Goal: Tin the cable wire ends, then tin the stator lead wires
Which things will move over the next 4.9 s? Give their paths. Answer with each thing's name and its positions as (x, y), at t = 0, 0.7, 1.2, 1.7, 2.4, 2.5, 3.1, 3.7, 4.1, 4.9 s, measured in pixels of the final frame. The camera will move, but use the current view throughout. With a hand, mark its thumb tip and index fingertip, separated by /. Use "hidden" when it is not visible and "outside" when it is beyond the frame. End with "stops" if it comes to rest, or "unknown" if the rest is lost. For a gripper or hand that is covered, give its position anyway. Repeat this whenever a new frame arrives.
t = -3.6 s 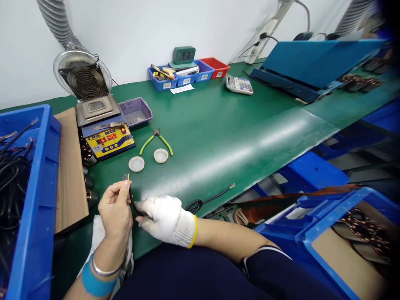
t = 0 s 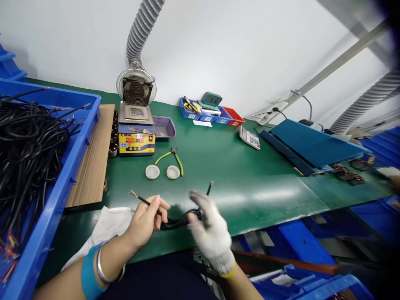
bundled black cable with stripped ends: (184, 219) (197, 217) (197, 217) (198, 216) (197, 218) (198, 218) (200, 218) (200, 219) (196, 181) (173, 159)
left hand: (162, 195)/(169, 209) (154, 189)/(153, 192) (157, 189)/(150, 192) (156, 187)/(152, 192) (154, 188)/(152, 190) (153, 187)/(151, 189) (154, 188)/(148, 187) (153, 187)/(146, 190) (173, 213)/(167, 202) (169, 234)/(169, 202)
right hand: (191, 214)/(191, 195) (165, 222)/(159, 219) (163, 226)/(160, 226) (165, 226)/(162, 229) (162, 229)/(159, 228) (162, 228)/(159, 228) (163, 225)/(162, 225) (165, 227)/(161, 225) (185, 180)/(181, 179) (173, 159)/(176, 162)

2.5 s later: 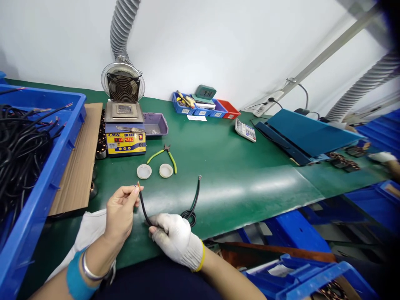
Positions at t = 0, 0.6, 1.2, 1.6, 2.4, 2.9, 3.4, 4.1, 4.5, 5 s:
bundled black cable with stripped ends: (188, 218) (190, 218) (191, 219) (187, 179) (162, 158) (129, 87) (152, 91) (192, 99) (212, 113) (117, 171)
left hand: (141, 189)/(139, 191) (140, 190)/(136, 189) (140, 190)/(134, 193) (162, 214)/(158, 203) (159, 236)/(160, 202) (158, 234)/(160, 201) (157, 236)/(159, 202) (157, 234)/(160, 202) (157, 224)/(159, 199) (164, 244)/(122, 179)
right hand: (152, 231)/(150, 230) (154, 227)/(153, 227) (156, 229)/(152, 227) (175, 179)/(172, 178) (162, 158)/(165, 161) (134, 83)/(139, 81) unknown

